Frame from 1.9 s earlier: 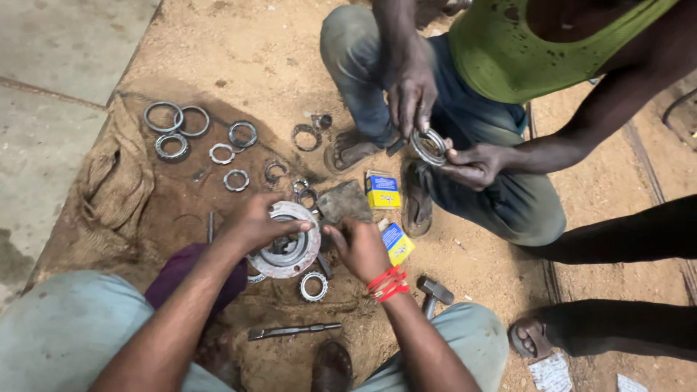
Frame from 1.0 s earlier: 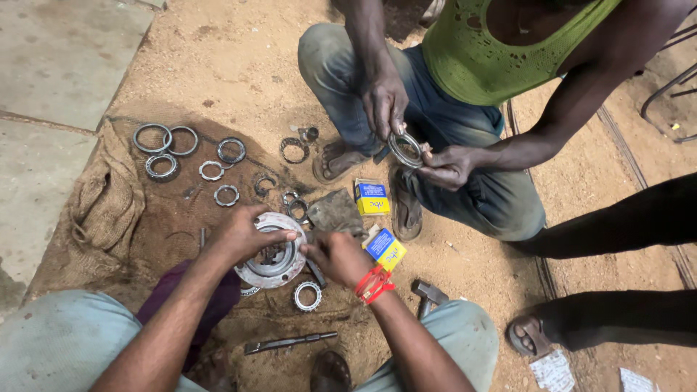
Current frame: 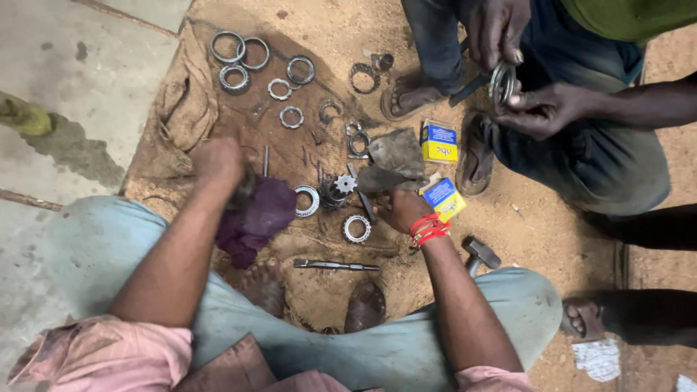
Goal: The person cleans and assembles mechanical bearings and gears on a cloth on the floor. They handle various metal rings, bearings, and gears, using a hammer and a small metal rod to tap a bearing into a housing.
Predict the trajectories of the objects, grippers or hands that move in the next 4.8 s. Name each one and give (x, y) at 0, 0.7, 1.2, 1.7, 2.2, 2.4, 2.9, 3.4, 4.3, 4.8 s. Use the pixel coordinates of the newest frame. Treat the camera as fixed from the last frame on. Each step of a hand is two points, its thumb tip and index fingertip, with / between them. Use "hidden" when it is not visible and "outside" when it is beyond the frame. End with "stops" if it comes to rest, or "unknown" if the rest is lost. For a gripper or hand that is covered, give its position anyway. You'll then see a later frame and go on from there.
thin metal spacer rings: (502, 87) (502, 87) (502, 87) (502, 87) (502, 87) (502, 87) (445, 132) (365, 178) (342, 186) (346, 182)
left hand: (246, 151)/(234, 137) (276, 178)/(271, 180) (354, 199)/(358, 169) (363, 199)/(364, 171) (363, 198)/(357, 174) (361, 199)/(355, 176) (356, 198)/(348, 176) (348, 176)/(346, 180) (326, 192)/(327, 181) (342, 206)/(336, 176)
right hand: (375, 211)/(387, 199) (357, 190)/(354, 172) (379, 166)/(389, 140) (516, 127)/(476, 119) (493, 125)/(466, 123) (495, 123)/(471, 125) (445, 157)/(434, 158) (374, 191)/(368, 199) (358, 205)/(374, 171) (360, 167)/(371, 144)

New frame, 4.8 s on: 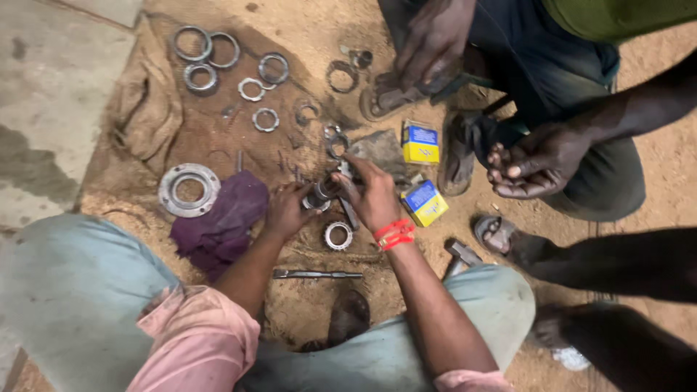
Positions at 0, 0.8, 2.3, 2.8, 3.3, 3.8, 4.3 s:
thin metal spacer rings: (317, 198) (323, 220) stops
left hand: (318, 213)/(311, 182) (305, 176)/(302, 144) (331, 168)/(328, 150) (285, 168)/(294, 194) (305, 157)/(303, 166) (314, 182)/(304, 169) (309, 181)/(302, 168)
right hand: (333, 178)/(344, 154) (327, 182)/(357, 166) (324, 307)/(325, 279) (332, 296)/(344, 288) (329, 258)/(341, 241) (444, 275)/(441, 273) (431, 283)/(429, 284)

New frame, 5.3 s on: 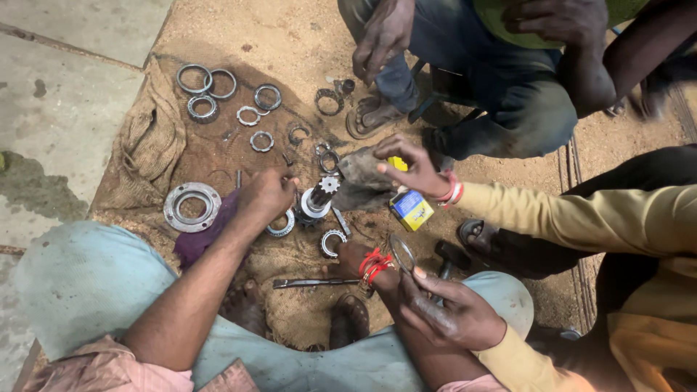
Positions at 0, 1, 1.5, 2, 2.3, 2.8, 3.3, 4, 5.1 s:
large tapered roller bearing: (280, 222) (280, 222) (280, 222) (280, 222) (280, 222) (280, 222) (280, 222) (281, 227) (277, 176)
left hand: (296, 181)/(292, 175) (304, 198)/(303, 195) (306, 204)/(301, 201) (300, 211)/(303, 197) (279, 166)/(282, 159) (290, 155)/(290, 147) (299, 203)/(297, 191) (301, 212)/(296, 213) (287, 189)/(278, 183)
right hand: (424, 278)/(414, 272) (324, 225)/(332, 200) (329, 216)/(337, 209) (325, 232)/(326, 220) (296, 287)/(299, 269) (335, 291)/(341, 272) (328, 240)/(333, 204) (319, 243)/(328, 216) (345, 220)/(357, 220)

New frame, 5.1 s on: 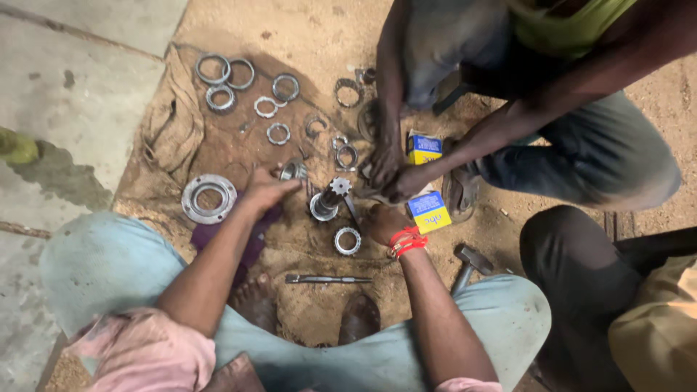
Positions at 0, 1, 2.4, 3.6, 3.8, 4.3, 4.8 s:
large tapered roller bearing: (291, 174) (335, 193) (324, 206) stops
purple cloth: (231, 231) (231, 231) (230, 229) (190, 178) (185, 170) stops
long steel punch rod: (328, 279) (328, 279) (328, 279) (310, 281) (307, 278) (240, 210) (283, 149)
left hand: (302, 187)/(293, 180) (345, 216)/(329, 161) (294, 197)/(285, 197) (224, 213)/(195, 200) (255, 218)/(249, 196) (282, 215)/(278, 206) (288, 150)/(270, 151)
right hand: (359, 220)/(371, 220) (356, 192)/(359, 188) (359, 201)/(360, 204) (331, 280)/(340, 277) (324, 272)/(333, 270) (332, 248)/(331, 254) (452, 262)/(454, 271)

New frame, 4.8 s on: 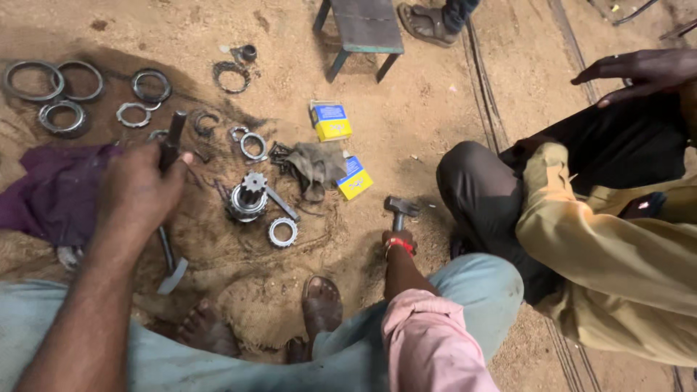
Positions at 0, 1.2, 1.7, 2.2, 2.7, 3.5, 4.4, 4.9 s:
long steel punch rod: (169, 152) (185, 160) (146, 153) (192, 195) (192, 172) (129, 164) (131, 173) (153, 184)
metal-handled hammer: (399, 221) (336, 202) (354, 258) (322, 282) (304, 288) (328, 285) (325, 283) (289, 283)
left hand: (190, 159)/(171, 165) (210, 158)/(194, 161) (182, 136)/(169, 152) (218, 154)/(229, 177) (228, 163)/(221, 179) (161, 136)/(172, 161) (163, 151)/(172, 174) (177, 159)/(185, 178)
right hand: (393, 223)/(397, 230) (334, 211)/(346, 210) (362, 230)/(350, 250) (328, 252)/(322, 279) (304, 265)/(307, 291) (318, 268)/(324, 274) (315, 272)/(318, 273) (310, 263)/(308, 268)

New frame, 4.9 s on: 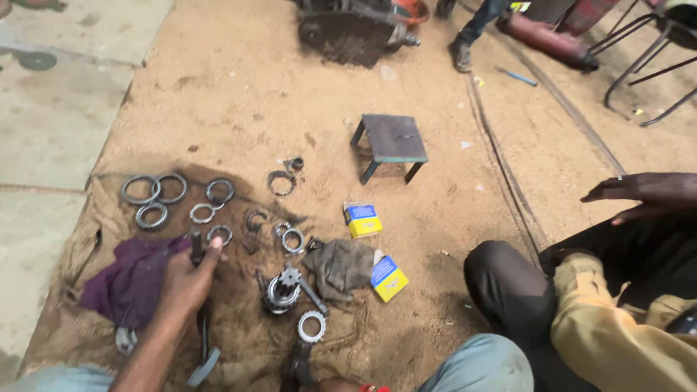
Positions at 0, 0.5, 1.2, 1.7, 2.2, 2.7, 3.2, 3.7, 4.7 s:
small tapered roller bearing: (311, 327) (311, 327) (311, 327) (311, 327) (311, 327) (311, 327) (311, 327) (298, 328) (217, 325)
long steel punch rod: (198, 267) (194, 272) (243, 247) (183, 317) (208, 339) (215, 324) (208, 329) (183, 309) (186, 304)
metal-handled hammer: (302, 370) (307, 380) outside outside outside outside outside outside (317, 367)
left hand: (218, 244)/(220, 261) (213, 256)/(215, 275) (270, 236)/(259, 237) (233, 291)/(214, 298) (249, 347)/(233, 341) (247, 330)/(231, 329) (249, 330)/(234, 320) (232, 292)/(210, 295) (229, 283)/(216, 283)
right hand: (324, 350)/(321, 356) (324, 338)/(326, 345) outside outside outside (309, 357)/(308, 349) (336, 292)/(335, 291) (296, 342)/(301, 310) (314, 378)/(313, 369)

